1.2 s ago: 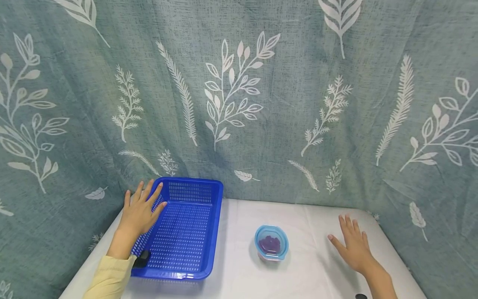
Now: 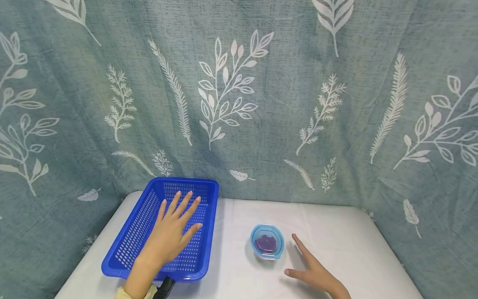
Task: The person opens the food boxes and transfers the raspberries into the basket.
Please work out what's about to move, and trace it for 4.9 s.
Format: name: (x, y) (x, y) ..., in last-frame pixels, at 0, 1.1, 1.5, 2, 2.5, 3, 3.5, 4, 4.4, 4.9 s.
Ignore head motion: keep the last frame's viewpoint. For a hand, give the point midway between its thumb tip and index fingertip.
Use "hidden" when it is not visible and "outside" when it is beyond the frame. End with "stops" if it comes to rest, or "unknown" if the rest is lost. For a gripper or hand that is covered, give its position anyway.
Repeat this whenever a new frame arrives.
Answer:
left hand: (207, 208) (269, 251) (265, 248) (264, 247) (263, 247) (265, 250) stops
right hand: (292, 247) (278, 240) (276, 240) (275, 241) stops

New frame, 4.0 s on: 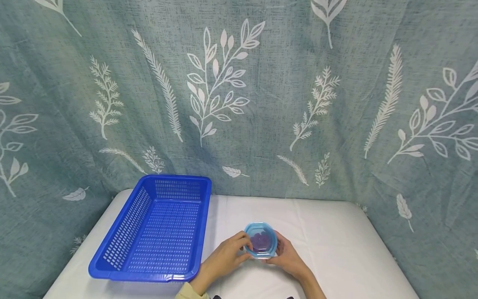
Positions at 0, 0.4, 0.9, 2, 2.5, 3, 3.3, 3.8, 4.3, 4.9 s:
light blue plastic lid: (261, 239) (260, 240) (260, 240) (261, 238) (261, 234) (261, 233) (260, 231) (260, 225) (258, 215) (252, 208)
left hand: (257, 250) (257, 251) (258, 251) (259, 247) (259, 238) (258, 236) (258, 232) (259, 224) (256, 214) (250, 202)

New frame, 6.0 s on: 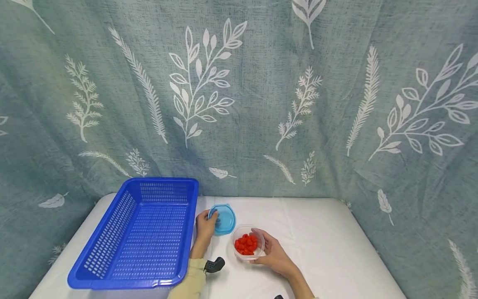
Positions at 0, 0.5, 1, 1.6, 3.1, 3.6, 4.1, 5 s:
left hand: (223, 209) (224, 211) (224, 208) (223, 207) (238, 220) (250, 233) (249, 235) (251, 239)

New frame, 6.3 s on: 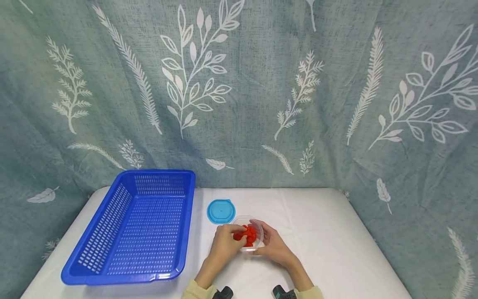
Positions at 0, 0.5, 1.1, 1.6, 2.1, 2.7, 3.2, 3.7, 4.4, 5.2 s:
red raspberry: hidden hidden (246, 233) (249, 234) (245, 231) (213, 227) (178, 203) (161, 188) (154, 201) (153, 208)
left hand: (251, 230) (253, 229) (252, 231) (254, 232) (253, 229) (222, 226) (188, 202) (172, 189) (164, 201) (162, 207)

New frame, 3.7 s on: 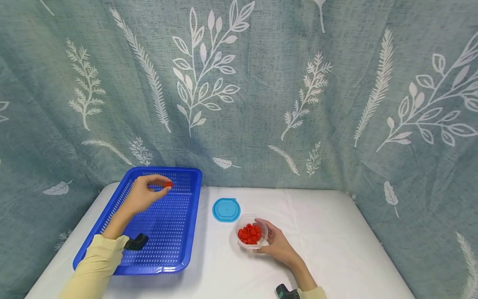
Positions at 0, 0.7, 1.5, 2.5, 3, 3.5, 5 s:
red raspberry: (169, 184) (162, 198) (160, 204) stops
left hand: (179, 186) (171, 198) (169, 203) (193, 186) (225, 209) (250, 230) (253, 233)

